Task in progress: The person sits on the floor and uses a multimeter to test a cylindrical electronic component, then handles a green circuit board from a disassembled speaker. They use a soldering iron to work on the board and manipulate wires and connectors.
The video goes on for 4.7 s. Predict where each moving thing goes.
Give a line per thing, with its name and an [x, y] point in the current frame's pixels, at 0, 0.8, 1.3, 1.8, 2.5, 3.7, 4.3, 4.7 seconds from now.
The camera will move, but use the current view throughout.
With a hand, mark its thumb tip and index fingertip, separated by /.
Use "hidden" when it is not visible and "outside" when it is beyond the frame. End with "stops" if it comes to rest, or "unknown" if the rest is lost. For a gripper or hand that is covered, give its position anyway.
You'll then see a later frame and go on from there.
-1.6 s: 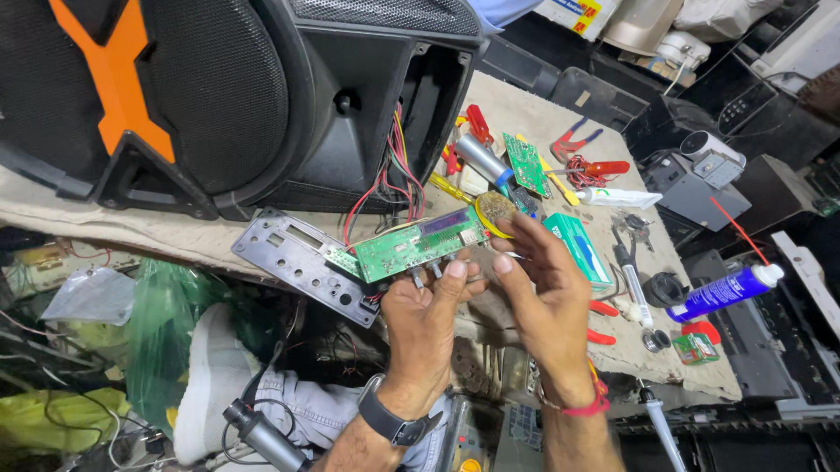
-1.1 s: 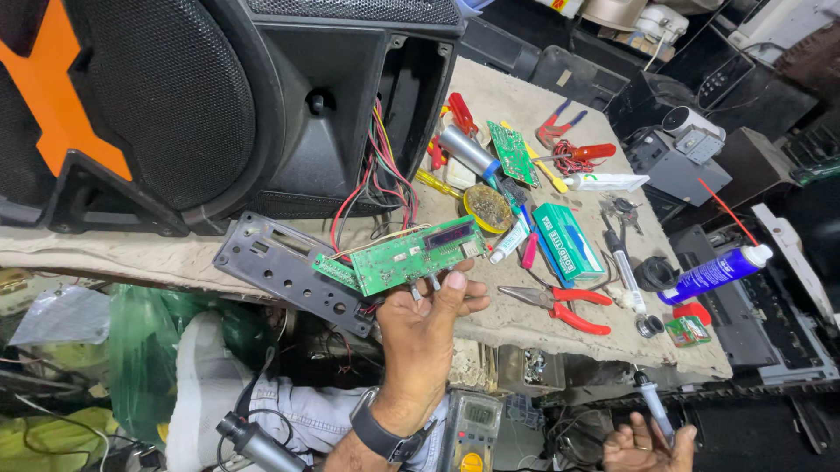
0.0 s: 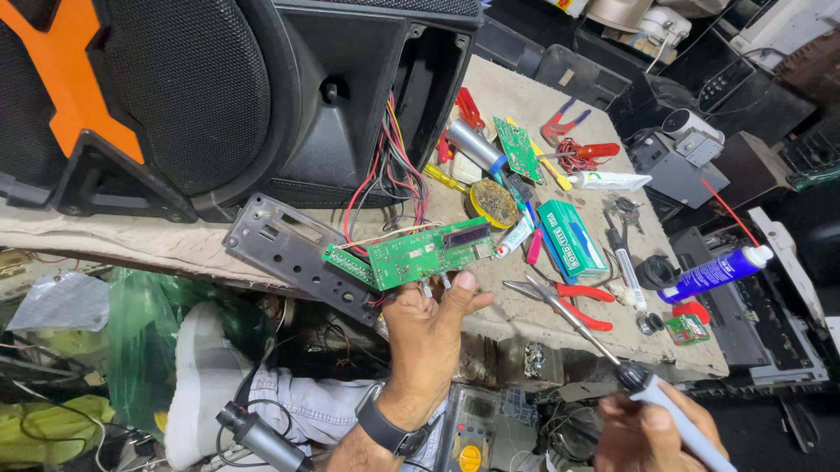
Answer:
soldering iron with grey handle: [640, 385] [579, 344] [572, 347] [569, 350] stops
right hand: [661, 411]/[635, 384] [603, 361]/[588, 343] [599, 366]/[589, 351] [594, 369]/[579, 353] stops

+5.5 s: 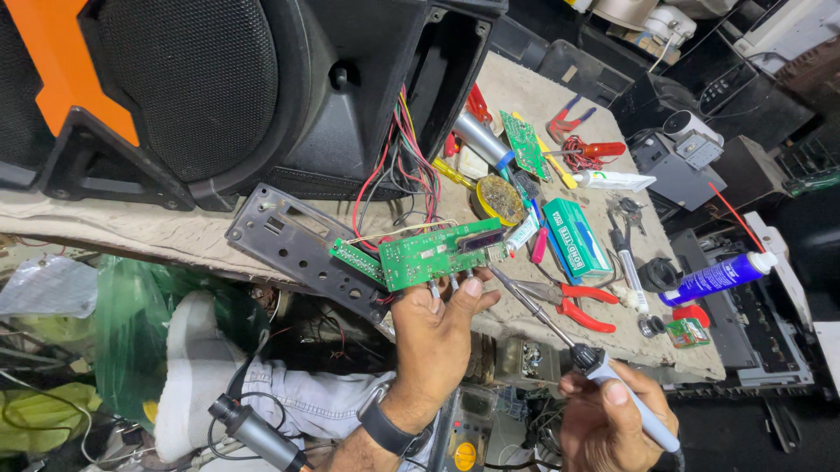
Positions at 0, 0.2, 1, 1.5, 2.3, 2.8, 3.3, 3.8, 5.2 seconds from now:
soldering iron with grey handle: [593, 364] [585, 361] [578, 359] stops
right hand: [621, 389]/[603, 366] [611, 388]/[597, 366] [605, 385]/[594, 366] [608, 382]/[592, 364] [605, 383]/[582, 362] [605, 382]/[579, 363] [601, 384]/[583, 365] stops

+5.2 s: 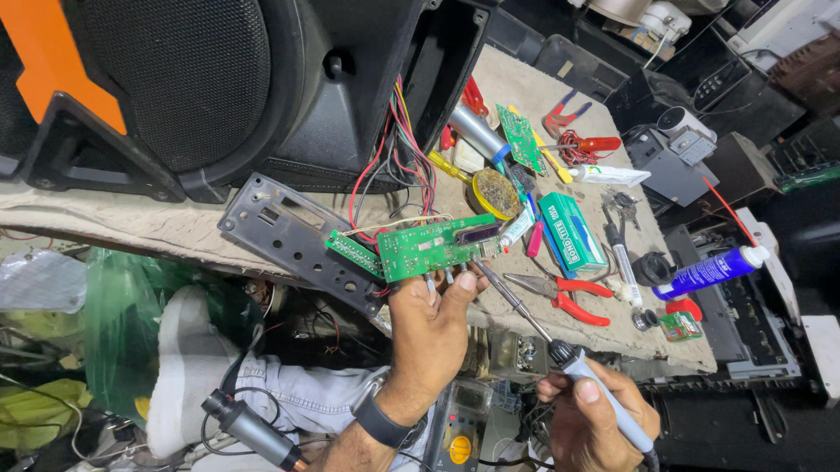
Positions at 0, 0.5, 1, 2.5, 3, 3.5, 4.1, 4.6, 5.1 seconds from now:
soldering iron with grey handle: [570, 359] [573, 360] [578, 365] [577, 361] [577, 361] [575, 361] [574, 361] [574, 362] [591, 368]
right hand: [593, 385]/[578, 363] [594, 387]/[581, 363] [602, 396]/[591, 372] [611, 391]/[592, 371] [607, 392]/[589, 371] [607, 392]/[590, 373] [604, 392]/[589, 373] [601, 390]/[585, 362] [621, 395]/[599, 366]

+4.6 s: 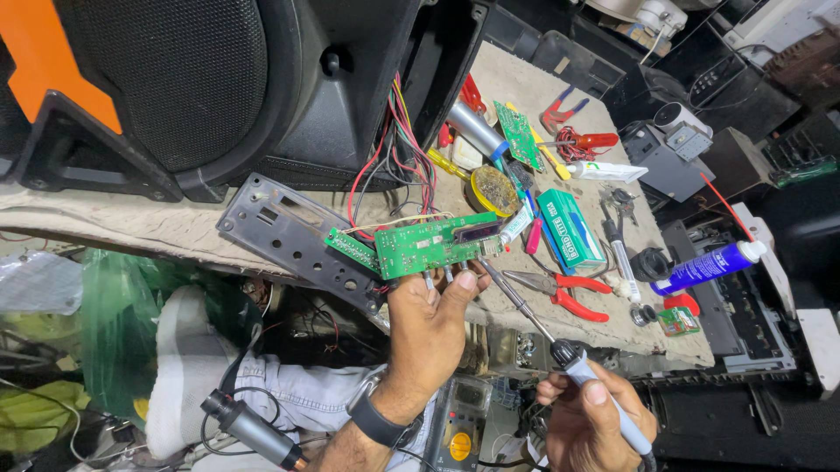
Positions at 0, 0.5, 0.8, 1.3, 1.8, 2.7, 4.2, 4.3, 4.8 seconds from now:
long green circuit board with display and knobs: [437, 244] [437, 244] [435, 239] [419, 232] [441, 225] [435, 238] [430, 241] stops
soldering iron with grey handle: [572, 361] [587, 364] [687, 405] outside [683, 430] [645, 382] stops
left hand: [469, 271]/[468, 248] [472, 270]/[470, 247] [472, 269]/[469, 243] [467, 269]/[458, 231] [414, 249]/[448, 214] [413, 265]/[452, 233] [418, 265]/[461, 247] [417, 268]/[462, 248] [425, 263]/[457, 271]
right hand: [600, 388]/[584, 360] [621, 393]/[598, 364] [735, 439]/[676, 409] outside [695, 439]/[693, 438] [533, 366]/[535, 367] [460, 266]/[462, 264] [463, 264]/[462, 265] [471, 259]/[462, 269]

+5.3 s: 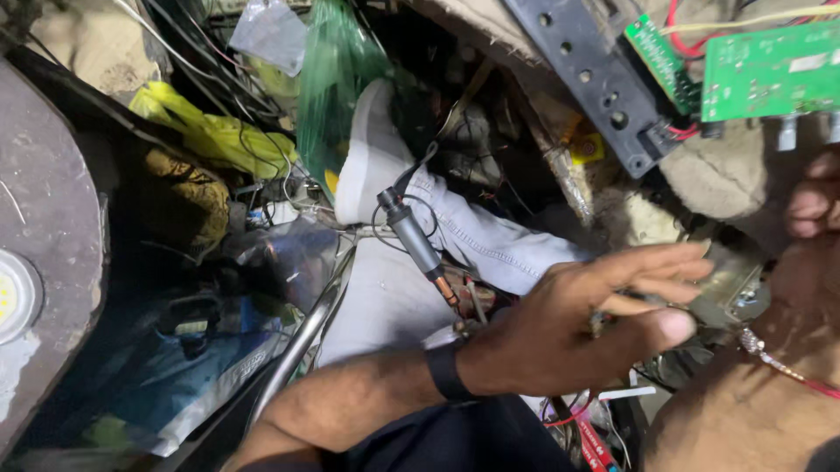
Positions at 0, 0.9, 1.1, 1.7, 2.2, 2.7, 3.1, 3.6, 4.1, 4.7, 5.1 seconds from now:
long green circuit board with display and knobs: [781, 71] [777, 71] [792, 75] [773, 84] [775, 68] [787, 65] [744, 72] [770, 60] [759, 73] [773, 57] [808, 54]
grey cylindrical component with black cap and copper tip: [415, 243] [413, 246] [411, 248] [408, 232] [397, 218] [393, 219] [400, 229] [397, 227] [398, 231] [407, 231] [417, 238]
left hand: [667, 326]/[668, 248] [414, 225]/[361, 179] [413, 227]/[356, 177] [407, 206]/[372, 172] [391, 191]/[341, 136] [399, 208]/[343, 118] [402, 210]/[343, 132] [397, 214]/[339, 138] [396, 214]/[338, 133] [398, 190]/[354, 131] [607, 174]/[631, 80]
right hand: [832, 157]/[810, 171] outside/[813, 184] outside/[821, 180] outside/[809, 185] outside/[805, 184] [833, 150]/[803, 166] [797, 124]/[767, 132] outside/[766, 145] [807, 125]/[817, 110] [778, 127]/[796, 123] [827, 106]/[832, 104]

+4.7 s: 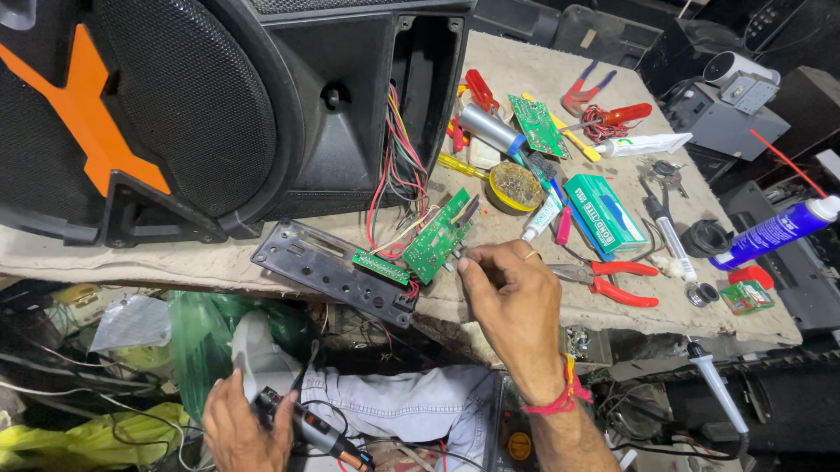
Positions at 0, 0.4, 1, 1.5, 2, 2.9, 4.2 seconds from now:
long green circuit board with display and knobs: [440, 236] [445, 235] [453, 225] [454, 226] [437, 214] [411, 173] [382, 245]
black control panel faceplate: [335, 274] [335, 274] [335, 274] [335, 274] [335, 274] [413, 297] [504, 243]
grey cylindrical component with black cap and copper tip: [312, 429] [311, 435] [307, 448] stops
left hand: [294, 396]/[236, 370] [366, 348]/[318, 323] [448, 276]/[392, 189] [442, 275]/[378, 190] [402, 256]/[346, 181] [369, 230]/[363, 179] [331, 251]/[353, 235]
right hand: [465, 265]/[474, 257] [468, 253]/[475, 248] [481, 245]/[483, 248] [477, 253]/[485, 241] [494, 248]/[527, 208] [373, 346]/[479, 254] [500, 260]/[498, 241]

